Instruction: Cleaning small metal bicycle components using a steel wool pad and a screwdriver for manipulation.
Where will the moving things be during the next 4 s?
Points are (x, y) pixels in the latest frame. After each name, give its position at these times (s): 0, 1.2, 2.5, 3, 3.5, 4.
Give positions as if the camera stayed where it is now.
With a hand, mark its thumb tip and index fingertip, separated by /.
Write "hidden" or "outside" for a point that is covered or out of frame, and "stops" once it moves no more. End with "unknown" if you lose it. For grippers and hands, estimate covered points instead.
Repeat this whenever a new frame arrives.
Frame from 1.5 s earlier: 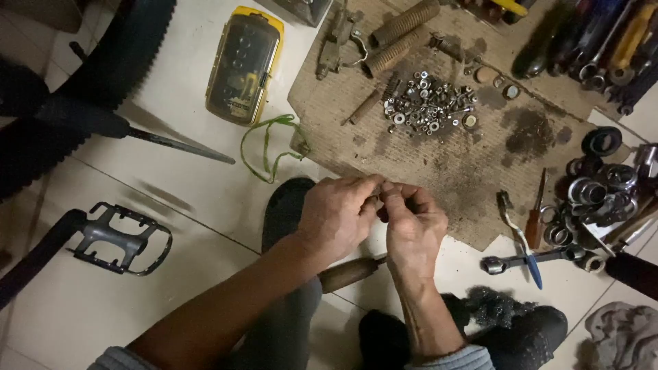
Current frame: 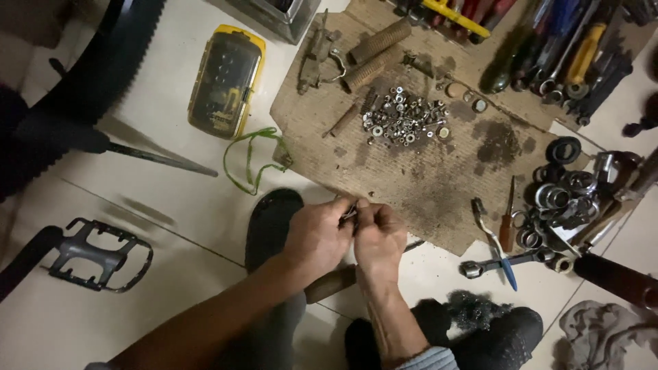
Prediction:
long wooden-handled screwdriver: (355, 273) (355, 273) (359, 268) (396, 288) (469, 290) (462, 289)
small metal clamp with screw: (350, 213) (345, 211) (337, 185) (346, 181) (385, 188) (386, 188)
left hand: (348, 223)/(352, 208) (344, 221)/(351, 205) (339, 198)/(341, 178) (348, 194)/(348, 171) (388, 202)/(390, 180) (391, 202)/(392, 180)
right hand: (360, 201)/(352, 215) (356, 200)/(359, 209) (329, 285)/(346, 256) (406, 343)/(394, 296) (469, 335)/(477, 292) (462, 331)/(473, 286)

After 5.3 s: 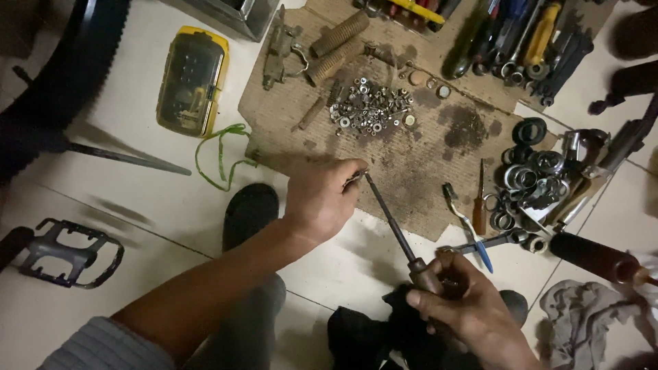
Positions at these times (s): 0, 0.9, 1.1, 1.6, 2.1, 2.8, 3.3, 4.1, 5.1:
long wooden-handled screwdriver: (414, 262) (418, 263) (412, 269) (415, 269) (419, 263) (421, 266) (418, 268) (421, 287) (401, 238)
small metal clamp with screw: (357, 177) (362, 179) (363, 179) (364, 181) (361, 186) (370, 191) (378, 203) (382, 193) (368, 239)
left hand: (354, 185)/(364, 164) (356, 189)/(367, 167) (358, 189)/(367, 167) (355, 191)/(368, 170) (355, 194)/(367, 175) (359, 205)/(369, 183) (370, 216)/(375, 201) (372, 203)/(386, 181) (362, 252)/(371, 236)
right hand: (412, 300)/(427, 283) (411, 291)/(421, 267) (427, 285)/(411, 258) (423, 283)/(414, 274) (411, 287)/(418, 258) (417, 282)/(415, 257) (413, 271)/(416, 266) (425, 260)/(406, 270) (378, 237)/(377, 229)

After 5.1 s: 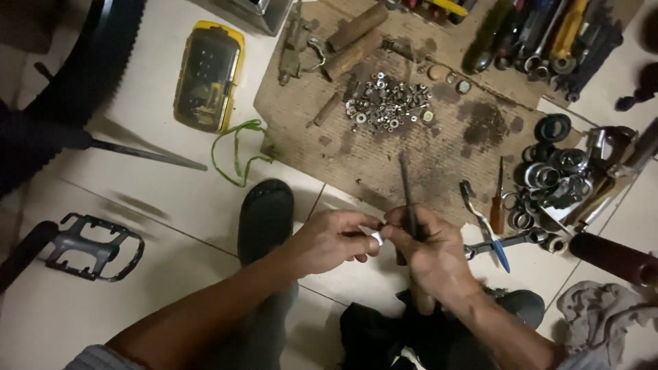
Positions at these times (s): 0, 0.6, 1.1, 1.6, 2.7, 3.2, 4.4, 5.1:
long wooden-handled screwdriver: (414, 238) (351, 259) (356, 245) stops
small metal clamp with screw: (377, 235) (322, 192) (335, 189) (335, 187) (342, 187) stops
left hand: (371, 249)/(380, 233) (317, 203)/(326, 188) (330, 199)/(333, 177) (331, 197)/(334, 178) (339, 196)/(340, 185) (345, 201)/(342, 190) (343, 195)/(344, 190) (348, 199)/(346, 188)
right hand: (387, 233)/(386, 225) (361, 254)/(362, 236) (356, 192)/(355, 177) (354, 194)/(355, 189) (346, 189)/(352, 190) (348, 193)/(354, 192) (354, 194)/(351, 187) (357, 192)/(358, 184)

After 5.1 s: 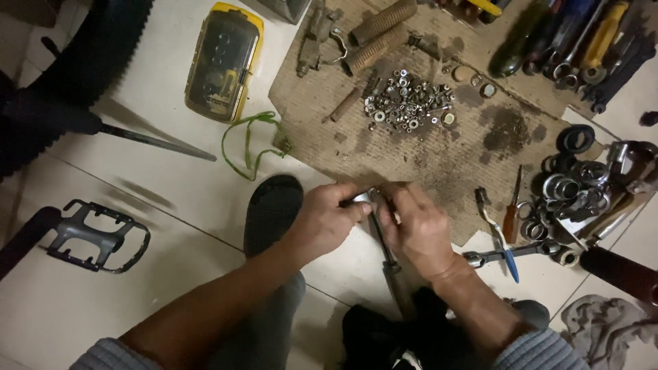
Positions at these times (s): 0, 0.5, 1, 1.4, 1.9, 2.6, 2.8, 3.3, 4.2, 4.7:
right hand: (380, 198)/(382, 190) (383, 193)/(383, 187) (387, 193)/(386, 187) (384, 194)/(387, 188) (380, 200)/(380, 191) (382, 201)/(382, 200) (384, 198)/(383, 195) (380, 198)/(381, 195) (376, 202)/(379, 201) (380, 199)/(378, 203)

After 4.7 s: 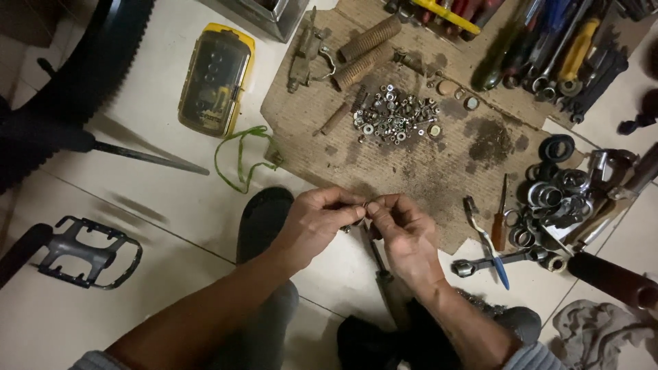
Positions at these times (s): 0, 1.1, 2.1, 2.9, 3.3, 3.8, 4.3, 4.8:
long wooden-handled screwdriver: (381, 268) (381, 268) (381, 268) (381, 268) (381, 262) (397, 259) stops
small metal clamp with screw: (357, 217) (354, 217) (362, 218) (356, 208) (347, 186) (338, 178) stops
left hand: (362, 209)/(362, 200) (359, 210)/(359, 195) (363, 213)/(365, 204) (360, 213)/(359, 205) (347, 193)/(348, 184) (340, 185)/(337, 175) (341, 187)/(341, 179) (338, 189)/(333, 178)
right hand: (371, 208)/(369, 212) (364, 210)/(368, 205) (377, 211)/(380, 203) (370, 208)/(373, 203) (372, 292)/(388, 257) (401, 289)/(401, 252) (397, 291)/(397, 255) (396, 292)/(395, 256)

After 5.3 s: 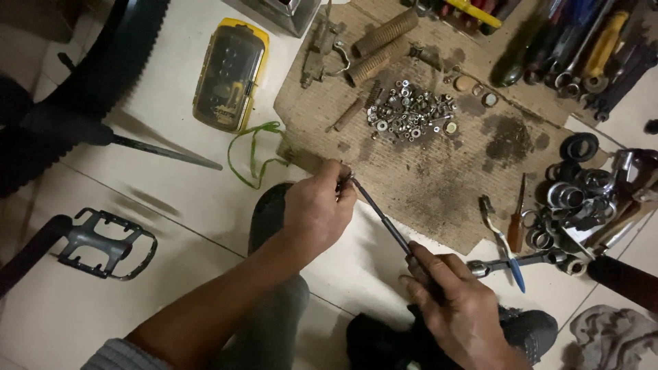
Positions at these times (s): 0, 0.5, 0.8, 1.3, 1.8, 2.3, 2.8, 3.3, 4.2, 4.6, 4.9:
long wooden-handled screwdriver: (410, 255) (415, 258) (413, 265) (413, 276) (406, 276) (416, 271) (437, 260) (412, 276) (438, 272) (464, 257) (460, 260)
small metal clamp with screw: (344, 181) (346, 184) (347, 190) (347, 201) (349, 196) (356, 193) (351, 204) (355, 194) (379, 202) stops
left hand: (345, 185)/(342, 173) (346, 189)/(345, 179) (346, 196)/(343, 187) (346, 208)/(348, 195) (346, 207)/(348, 192) (355, 206)/(358, 189) (349, 212)/(349, 207) (352, 200)/(355, 191) (373, 209)/(381, 201) stops
right hand: (410, 286)/(414, 246) (419, 284)/(417, 250) (421, 278)/(414, 268) (411, 287)/(402, 284) (406, 285)/(394, 281) (412, 275)/(405, 275) (427, 256)/(431, 251) (411, 271)/(399, 285) (421, 257)/(411, 267) (440, 239)/(445, 237) (433, 245)/(435, 248)

